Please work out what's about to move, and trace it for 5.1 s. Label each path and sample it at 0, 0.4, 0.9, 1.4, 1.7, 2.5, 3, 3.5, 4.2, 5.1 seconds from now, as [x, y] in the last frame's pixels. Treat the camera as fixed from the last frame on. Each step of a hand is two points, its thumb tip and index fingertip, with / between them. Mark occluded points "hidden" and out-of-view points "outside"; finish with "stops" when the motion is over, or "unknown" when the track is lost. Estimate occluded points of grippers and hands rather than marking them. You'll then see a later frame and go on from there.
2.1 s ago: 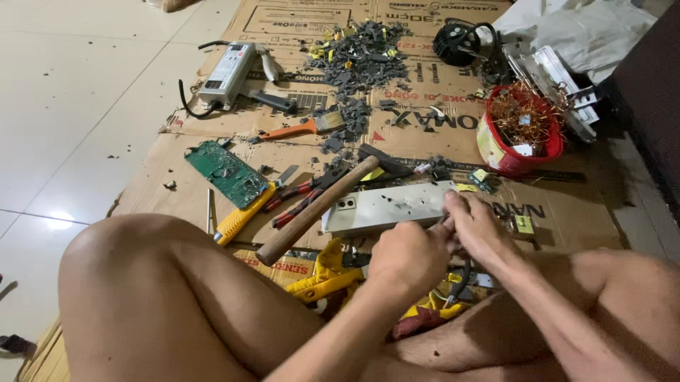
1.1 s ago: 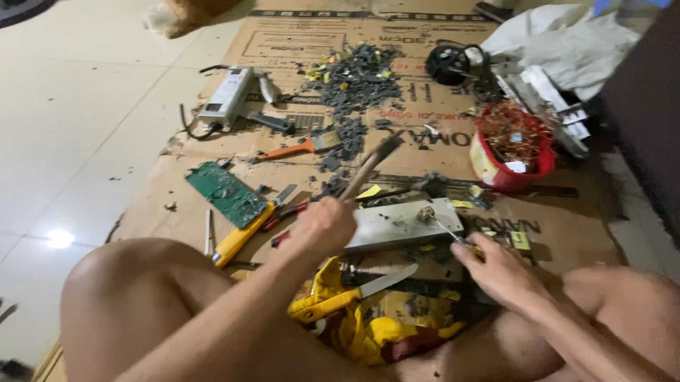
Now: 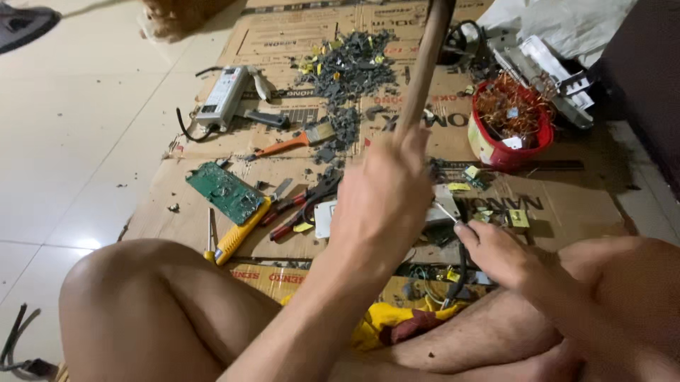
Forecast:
wooden-handled hammer: [416, 95] [434, 154] [420, 168] [365, 202] [357, 212] stops
amber-handled screwdriver: [459, 223] [458, 223] [457, 222] [455, 220] [409, 234] [425, 242] [433, 237] [443, 255] [431, 234] [436, 260]
small copper wire coil: [419, 191] [419, 191] [419, 191] [419, 191] [419, 191] [429, 225] [440, 225] [467, 235] [499, 227] [455, 248]
left hand: [418, 155]/[419, 200] [427, 191]/[441, 238] [421, 193]/[423, 237] [373, 214]/[361, 219] [420, 232]/[424, 246] [425, 249]/[424, 273] [429, 236]/[430, 269] [442, 248]/[442, 290] [422, 226]/[433, 260] [423, 268]/[436, 276]
right hand: [456, 223]/[469, 223] [457, 227]/[470, 244] [455, 226]/[475, 248] [447, 232]/[452, 250] [418, 254]/[409, 262] [436, 220]/[418, 220] [444, 214]/[428, 225] [470, 198]/[461, 241] [513, 207]/[489, 216] [467, 250]/[455, 236]

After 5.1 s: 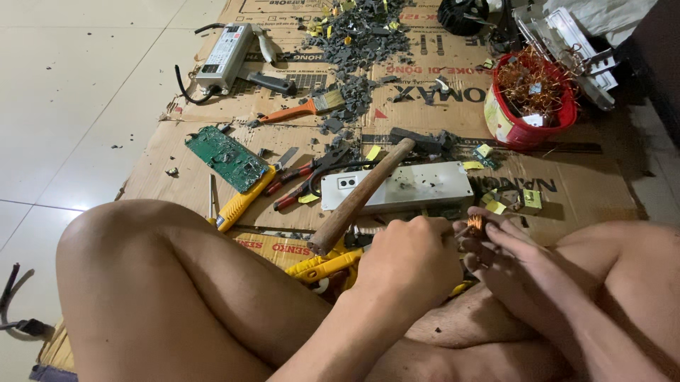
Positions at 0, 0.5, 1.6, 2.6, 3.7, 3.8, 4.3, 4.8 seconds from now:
amber-handled screwdriver: [457, 233] [461, 235] [436, 227] [416, 175] hidden hidden hidden hidden
small copper wire coil: [475, 223] [479, 224] [469, 208] [436, 178] [445, 177] stops
left hand: [444, 240]/[454, 251] [441, 243]/[467, 243] [443, 232]/[444, 237] [400, 180]/[401, 185] [428, 150]/[429, 149] [427, 148]/[429, 149] [438, 149]/[432, 144] [439, 145]/[441, 149]
right hand: [483, 227]/[470, 212] [489, 225]/[473, 212] [467, 216]/[457, 211] [437, 190]/[438, 167] [433, 181]/[438, 171] [432, 181]/[438, 171] [436, 181]/[441, 171] [433, 182]/[443, 177]

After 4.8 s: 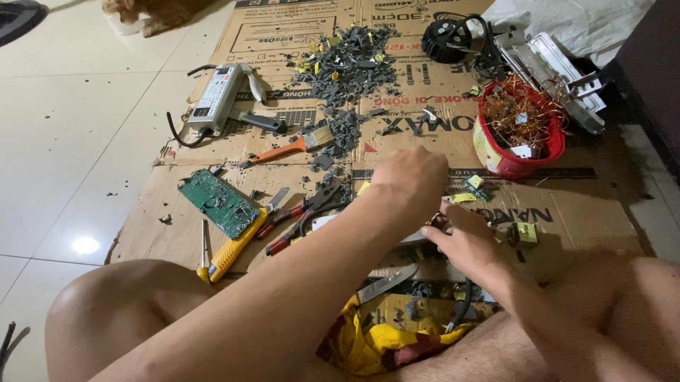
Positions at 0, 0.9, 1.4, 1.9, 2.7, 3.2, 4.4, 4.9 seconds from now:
wooden-handled hammer: hidden hidden hidden hidden hidden [360, 207] [438, 153] [427, 164]
left hand: [426, 191]/[429, 195] [399, 205]/[396, 209] [411, 192]/[412, 196] [421, 176]/[420, 175] [453, 186]/[441, 175] [377, 199]/[352, 217] [430, 191]/[412, 237] [415, 204]/[391, 244]
right hand: [424, 228]/[434, 220] [425, 220]/[431, 200] [425, 221]/[424, 203] [421, 224]/[423, 206] [422, 203]/[437, 214] [428, 201]/[441, 214] [443, 208]/[450, 228] [436, 212]/[446, 231]

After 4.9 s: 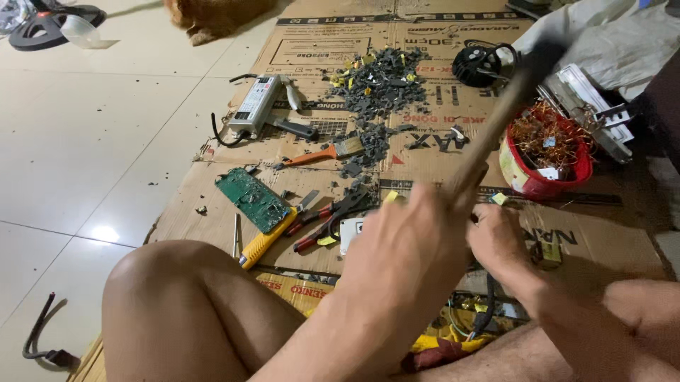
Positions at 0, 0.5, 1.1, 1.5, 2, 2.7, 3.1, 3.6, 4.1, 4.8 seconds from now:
wooden-handled hammer: [471, 164] [382, 184] [366, 219] stops
amber-handled screwdriver: [475, 189] [461, 199] [447, 214] [438, 223] hidden hidden hidden hidden hidden hidden
small copper wire coil: hidden [444, 228] [449, 225] [451, 224] [453, 226] [457, 229] [456, 244] [451, 246] [446, 248] [452, 252]
left hand: [463, 194]/[435, 231] [379, 202]/[370, 221] [447, 227]/[430, 241] [430, 231]/[423, 241] [460, 212]/[449, 228] [423, 238]/[426, 243] [451, 240]/[440, 249] [443, 270]/[440, 269] [435, 248]/[440, 259] [448, 255]/[435, 253]
right hand: [464, 220]/[472, 239] [444, 220]/[456, 221] [442, 221]/[452, 200] [439, 242]/[443, 228] [449, 230]/[457, 219] [450, 230]/[455, 218] [441, 266]/[449, 246] [447, 292]/[439, 266] [454, 270]/[444, 237] [452, 274]/[445, 248]

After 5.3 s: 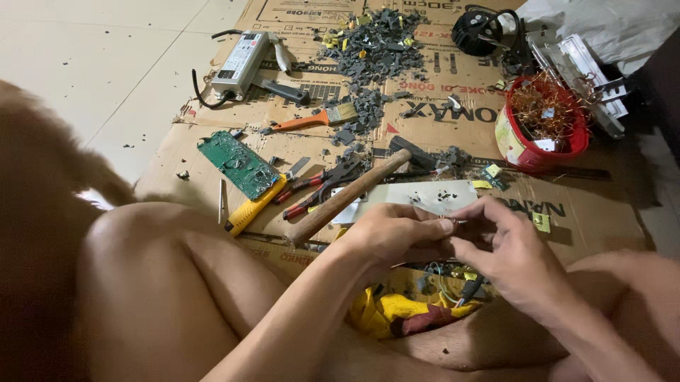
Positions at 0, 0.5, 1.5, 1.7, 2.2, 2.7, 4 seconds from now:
small copper wire coil: [455, 223] [454, 221] [461, 226] [472, 219] [473, 219] [474, 219] [446, 197]
left hand: [451, 226]/[445, 230] [447, 227]/[446, 231] [454, 235]/[473, 219] [478, 222]/[476, 231] [471, 244]/[467, 237] [457, 218]/[469, 222] [439, 185]/[437, 189]
right hand: [449, 248]/[451, 226] [453, 244]/[456, 223] [469, 232]/[462, 222] [474, 238]/[475, 215] [464, 260]/[462, 237] [492, 223]/[472, 216] [488, 222]/[489, 203]

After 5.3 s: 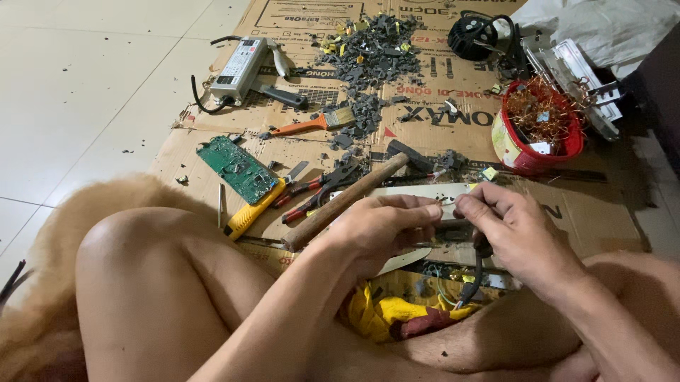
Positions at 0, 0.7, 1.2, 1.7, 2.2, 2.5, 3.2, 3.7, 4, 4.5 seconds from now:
small copper wire coil: [446, 209] [458, 218] [433, 190] [419, 194] [399, 197] [416, 177] [440, 182] [447, 198] [448, 202] [450, 203]
left hand: [440, 211]/[439, 212] [465, 227]/[457, 216] [434, 193]/[433, 194] [408, 181]/[410, 179] [375, 192]/[378, 199] [356, 174]/[361, 178] [405, 183]/[397, 171] [447, 173]/[445, 200] [452, 187]/[446, 202] [445, 191]/[440, 204]
right hand: [460, 200]/[465, 224] [463, 219]/[458, 231] [467, 222]/[456, 227] [480, 219]/[484, 227] [535, 196]/[541, 212] [556, 189]/[560, 203] [449, 200]/[455, 179] [440, 222]/[451, 194] [444, 221]/[453, 193] [453, 222]/[451, 199]

